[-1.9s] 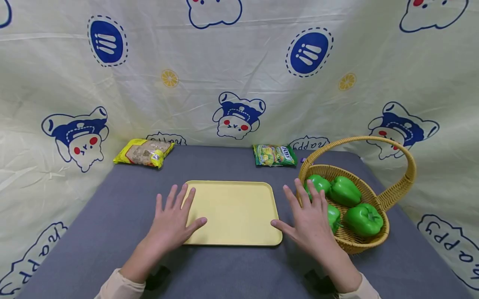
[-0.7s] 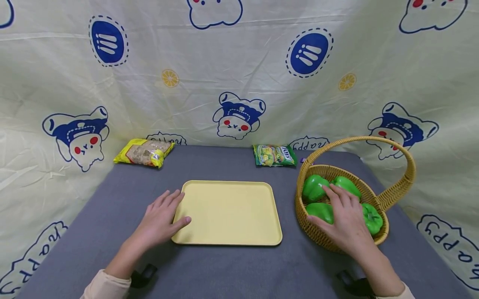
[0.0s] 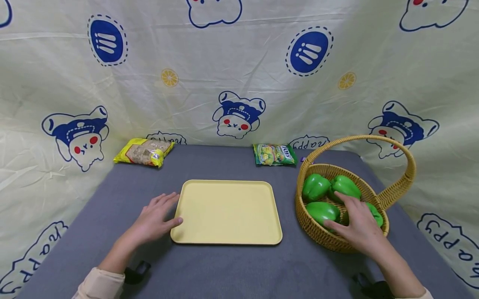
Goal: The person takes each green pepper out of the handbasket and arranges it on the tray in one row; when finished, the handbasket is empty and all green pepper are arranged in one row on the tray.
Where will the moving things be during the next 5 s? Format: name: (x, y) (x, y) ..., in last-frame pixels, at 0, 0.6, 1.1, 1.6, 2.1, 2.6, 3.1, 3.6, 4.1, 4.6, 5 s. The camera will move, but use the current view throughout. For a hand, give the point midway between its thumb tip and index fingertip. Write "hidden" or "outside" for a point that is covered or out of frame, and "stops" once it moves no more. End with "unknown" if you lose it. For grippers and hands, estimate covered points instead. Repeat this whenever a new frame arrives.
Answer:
green bell pepper: (323, 213) (323, 213) (323, 213) (323, 213) (322, 214) (324, 212) (323, 207) (322, 203) (306, 198) (288, 196) (272, 196)
left hand: (190, 206) (187, 207) (185, 209) (187, 215) (188, 216) unknown
right hand: (335, 204) (332, 208) (330, 210) (330, 211) (330, 212) (332, 210) (334, 203) (334, 199) (321, 194) (301, 192) (284, 192)

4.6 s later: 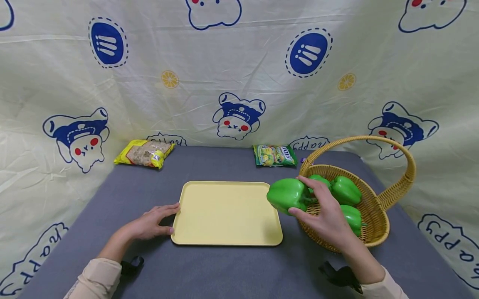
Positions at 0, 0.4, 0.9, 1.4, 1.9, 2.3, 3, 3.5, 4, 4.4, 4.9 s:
green bell pepper: (287, 196) (272, 197) (253, 197) (237, 198) (221, 201) (210, 204) (196, 206) (193, 205) (190, 206) stops
right hand: (302, 193) (284, 193) (262, 193) (243, 193) (225, 197) (214, 199) (200, 201) (198, 200) (193, 199) stops

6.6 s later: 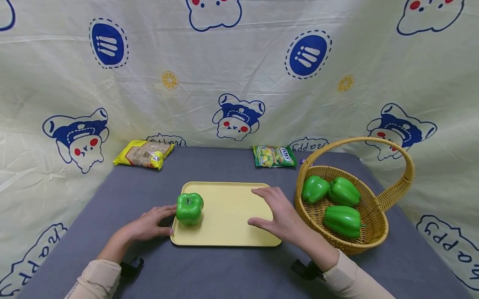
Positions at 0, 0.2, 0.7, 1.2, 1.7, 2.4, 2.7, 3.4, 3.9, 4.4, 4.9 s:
green bell pepper: (342, 222) (342, 222) (342, 222) (342, 222) (342, 222) (342, 222) (342, 220) (343, 220) (341, 216) (338, 214) (334, 214)
right hand: (259, 205) (274, 203) (314, 202) (338, 203) (348, 206) (351, 212) (350, 215) (350, 216) (348, 210) (342, 204) (335, 206)

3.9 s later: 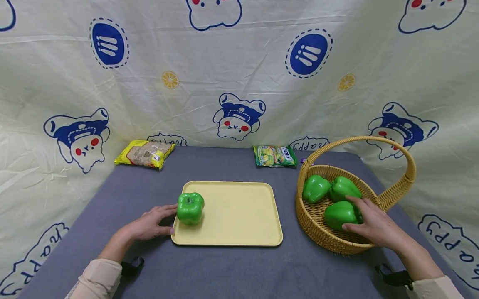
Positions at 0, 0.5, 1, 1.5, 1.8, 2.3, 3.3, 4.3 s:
green bell pepper: (342, 216) (339, 213) (334, 214) (333, 214) (332, 213) (335, 212) (323, 203) (278, 202)
right hand: (349, 209) (343, 204) (336, 205) (337, 206) (337, 205) (339, 204) (329, 201) (283, 201)

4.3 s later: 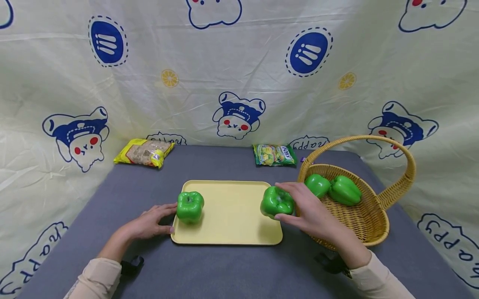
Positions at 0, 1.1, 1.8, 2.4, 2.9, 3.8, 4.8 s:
green bell pepper: (278, 202) (240, 195) (226, 191) (220, 197) (217, 203) (215, 209) (215, 209)
right hand: (283, 200) (245, 192) (233, 188) (226, 194) (223, 199) (220, 205) (227, 201)

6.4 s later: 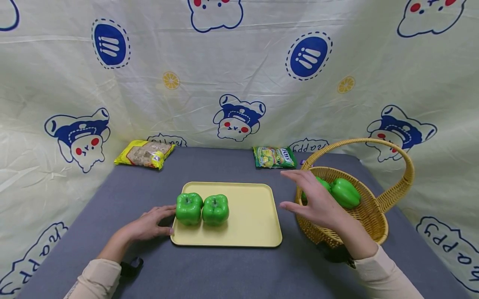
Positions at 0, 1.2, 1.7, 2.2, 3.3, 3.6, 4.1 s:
green bell pepper: (320, 186) (320, 186) (320, 186) (320, 186) (315, 190) (314, 195) (316, 199)
right hand: (289, 188) (330, 179) (331, 174) (328, 173) (324, 184) stops

